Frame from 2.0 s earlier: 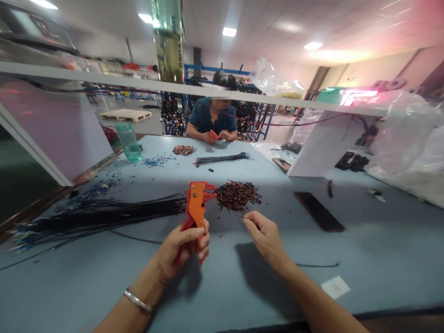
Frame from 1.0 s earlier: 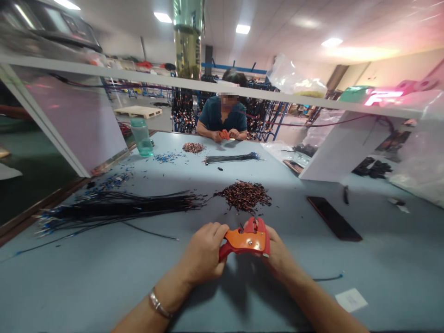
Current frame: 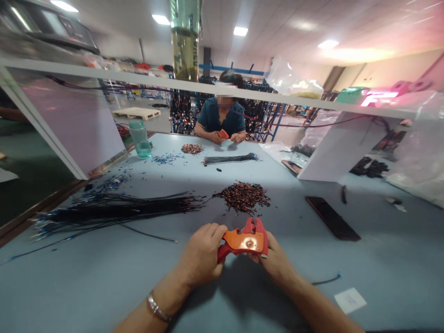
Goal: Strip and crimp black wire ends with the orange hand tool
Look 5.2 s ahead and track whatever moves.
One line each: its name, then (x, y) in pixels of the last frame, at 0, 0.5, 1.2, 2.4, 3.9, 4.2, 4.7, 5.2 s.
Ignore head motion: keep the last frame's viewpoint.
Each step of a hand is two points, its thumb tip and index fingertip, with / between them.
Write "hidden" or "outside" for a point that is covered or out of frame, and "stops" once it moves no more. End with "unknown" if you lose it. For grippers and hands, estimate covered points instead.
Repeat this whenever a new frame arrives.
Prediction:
orange and red wire stripping tool: (239, 242) (239, 242) (239, 241) (208, 214) (194, 203) (194, 203) (202, 209) (224, 226)
black wire with blue tip: (314, 284) (313, 285) (313, 284) (318, 277) (281, 252) (285, 235) (299, 253) (304, 250)
left hand: (219, 252)/(228, 236) (219, 253)/(227, 242) (218, 249)/(224, 245) (201, 219)/(225, 228) (199, 218)/(209, 212) (199, 220)/(209, 214) (208, 227)/(214, 219) (226, 252)/(232, 242)
right hand: (246, 245)/(252, 250) (247, 246)/(247, 249) (241, 245)/(244, 249) (248, 229)/(243, 229) (228, 235)/(228, 239) (238, 211)/(238, 216) (241, 219)/(244, 226) (255, 221)/(254, 227)

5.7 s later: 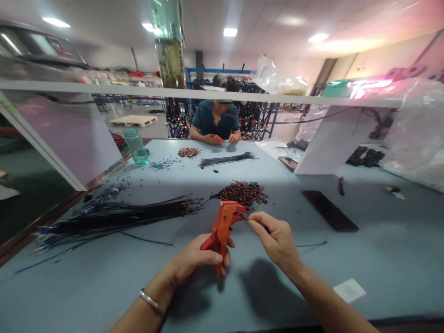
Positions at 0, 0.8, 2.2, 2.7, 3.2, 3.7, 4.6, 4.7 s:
orange and red wire stripping tool: (222, 231) (215, 224) (224, 236) stops
left hand: (224, 258)/(233, 247) (217, 253)/(228, 238) (225, 267)/(237, 251) (222, 269)/(235, 254) (221, 269)/(235, 253) (223, 266)/(235, 257) (229, 262)/(225, 268) (230, 261)/(224, 268)

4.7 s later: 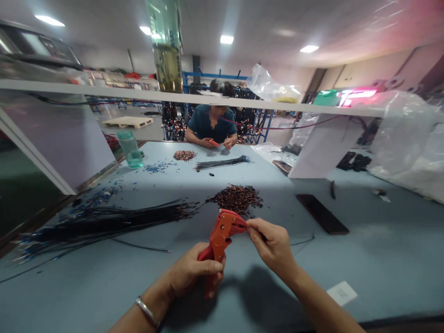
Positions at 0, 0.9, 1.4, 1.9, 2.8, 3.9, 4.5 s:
orange and red wire stripping tool: (219, 241) (218, 238) (186, 213) (209, 223) (230, 246) stops
black wire with blue tip: (292, 244) (290, 246) (295, 244) (290, 247) (283, 257) stops
left hand: (226, 267)/(219, 275) (224, 261)/(214, 269) (196, 228)/(197, 231) (221, 251)/(220, 242) (213, 261)/(221, 242) (212, 259)/(219, 244) (211, 257)/(216, 249)
right hand: (250, 227)/(244, 231) (248, 226)/(243, 228) (256, 218)/(251, 220) (249, 221)/(246, 222) (230, 243)/(235, 244) (229, 246)/(232, 250) (235, 249)/(238, 253)

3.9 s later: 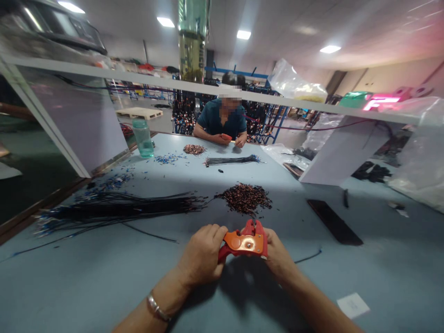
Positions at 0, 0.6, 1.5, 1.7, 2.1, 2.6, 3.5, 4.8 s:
orange and red wire stripping tool: (239, 243) (237, 243) (228, 227) (218, 213) (198, 203) (204, 204) (200, 203) (204, 205)
black wire with blue tip: (296, 262) (296, 262) (300, 262) (306, 261) (306, 256) (287, 245) (298, 246) (310, 250)
left hand: (219, 254)/(228, 239) (218, 252)/(224, 244) (217, 242)/(222, 235) (222, 234)/(221, 230) (210, 221)/(210, 214) (214, 223)/(213, 217) stops
right hand: (240, 243)/(242, 247) (244, 246)/(248, 251) (245, 233)/(245, 239) (249, 229)/(247, 228) (250, 235)/(244, 223) (246, 239)/(237, 238) (257, 228)/(254, 234) (273, 228)/(270, 231)

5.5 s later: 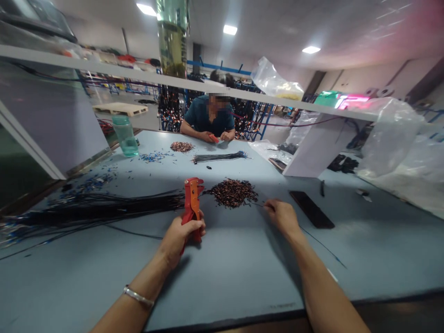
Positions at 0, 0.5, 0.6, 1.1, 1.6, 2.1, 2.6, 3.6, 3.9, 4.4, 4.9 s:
orange and red wire stripping tool: (193, 203) (193, 203) (193, 203) (194, 204) (213, 219) (205, 211) (192, 205) (202, 207) (207, 213) stops
black wire with blue tip: (302, 229) (324, 237) (322, 236) (312, 236) (288, 249) (278, 245) (272, 244) (263, 240) (269, 242) stops
left hand: (205, 220)/(203, 215) (204, 219)/(203, 214) (205, 219)/(203, 214) (205, 221)/(204, 216) (216, 243)/(220, 235) (211, 233)/(217, 224) (201, 222)/(207, 213) (205, 225)/(212, 217) (208, 232)/(218, 226) (205, 238)/(216, 231) (207, 234)/(218, 228)
right hand: (267, 207)/(264, 209) (288, 209)/(286, 210) (286, 211)/(285, 212) (275, 202)/(272, 204) (241, 214)/(240, 218) (234, 226)/(231, 231) (230, 228)/(226, 233) (223, 218)/(218, 221) (231, 211)/(229, 215) stops

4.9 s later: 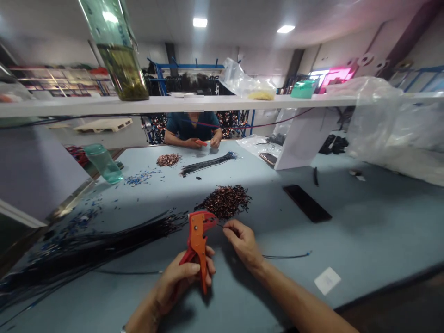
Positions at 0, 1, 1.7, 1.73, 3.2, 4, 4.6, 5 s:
orange and red wire stripping tool: (198, 242) (202, 240) (230, 249) (230, 248) (216, 247) stops
black wire with blue tip: (265, 256) (274, 260) (293, 263) (293, 262) (286, 250) stops
left hand: (200, 266)/(212, 253) (205, 257)/(204, 239) (212, 260)/(216, 242) (213, 259)/(217, 241) (217, 274)/(231, 256) (216, 275)/(231, 259) stops
right hand: (225, 229)/(224, 233) (227, 229)/(227, 233) (236, 222)/(237, 221) (237, 221)/(239, 220) (243, 227)/(240, 228) (243, 229)/(240, 235) stops

